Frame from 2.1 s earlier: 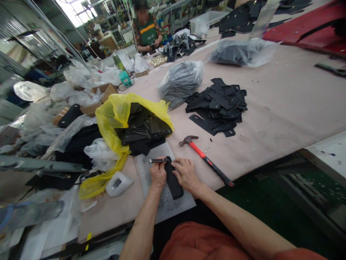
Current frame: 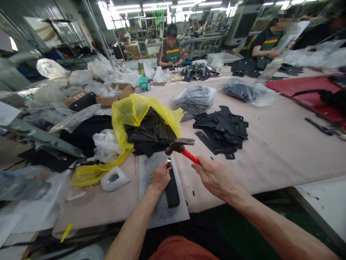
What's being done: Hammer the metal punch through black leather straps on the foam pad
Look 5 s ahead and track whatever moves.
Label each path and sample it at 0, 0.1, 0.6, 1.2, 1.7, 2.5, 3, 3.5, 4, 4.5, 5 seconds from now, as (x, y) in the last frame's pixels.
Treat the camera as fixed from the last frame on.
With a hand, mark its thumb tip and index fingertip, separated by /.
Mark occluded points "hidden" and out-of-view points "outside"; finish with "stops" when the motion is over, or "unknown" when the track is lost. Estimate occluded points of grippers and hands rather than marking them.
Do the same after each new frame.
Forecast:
claw hammer with red and black handle: (200, 163) (202, 162) (206, 176) stops
metal punch: (169, 163) (169, 162) (164, 163) (154, 160) (157, 160) (159, 160) (157, 159) stops
left hand: (169, 167)/(171, 166) (168, 167)/(170, 166) (167, 166)/(170, 164) (161, 162)/(162, 161) stops
right hand: (195, 165)/(198, 169) (197, 164)/(200, 169) (183, 177)/(182, 167) (174, 187)/(173, 175) (172, 168)/(171, 166) (180, 169)/(180, 172) (219, 188)/(217, 190) (185, 177)/(180, 174) (173, 176)/(167, 172) (174, 178)/(168, 175) (170, 171)/(169, 171)

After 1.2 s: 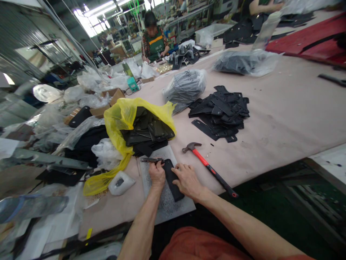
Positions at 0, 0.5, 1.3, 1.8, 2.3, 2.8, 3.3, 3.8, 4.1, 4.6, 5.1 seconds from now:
right hand: (174, 182)/(172, 171) (170, 164)/(169, 163) (176, 164)/(177, 166) (219, 175)/(218, 177) (183, 171)/(178, 169) (172, 172)/(167, 169) (174, 173)/(168, 171) (169, 167)/(169, 167) (169, 165)/(170, 167) (182, 158)/(182, 160) (221, 198)/(221, 199)

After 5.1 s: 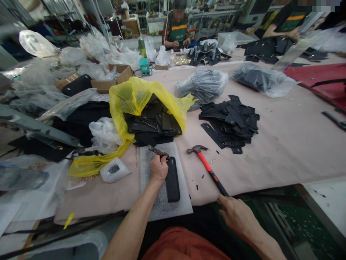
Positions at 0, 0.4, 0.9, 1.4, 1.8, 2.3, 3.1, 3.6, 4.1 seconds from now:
claw hammer with red and black handle: (209, 170) (209, 170) (209, 170) (209, 170) (209, 170) (209, 170) (209, 169) (208, 178) (212, 170)
metal punch: (158, 152) (154, 152) (159, 157) (161, 160) (164, 160) (169, 160) (172, 157) stops
black leather strap stack: (172, 180) (172, 179) (172, 154) (172, 154) stops
left hand: (164, 156)/(166, 154) (162, 154)/(163, 153) (166, 161)/(168, 159) (170, 163)/(173, 160) (172, 163)/(174, 160) stops
right hand: (220, 205)/(220, 206) (174, 200)/(170, 179) (176, 171)/(176, 154) (179, 170)/(178, 159) (179, 170)/(179, 158) (180, 170)/(179, 158) (207, 168)/(208, 161) (205, 177)/(208, 178) (211, 165)/(212, 172)

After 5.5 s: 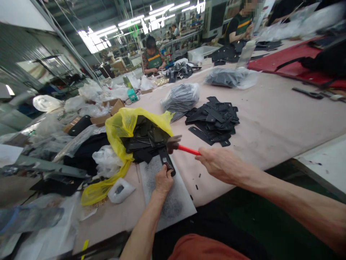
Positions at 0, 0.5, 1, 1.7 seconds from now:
claw hammer with red and black handle: (199, 153) (207, 167) (204, 164) (204, 165)
metal punch: (165, 162) (162, 168) (161, 169) (160, 171)
right hand: (195, 159)/(201, 162) (204, 166)/(205, 166) (198, 165)/(198, 157) (200, 163)/(200, 157)

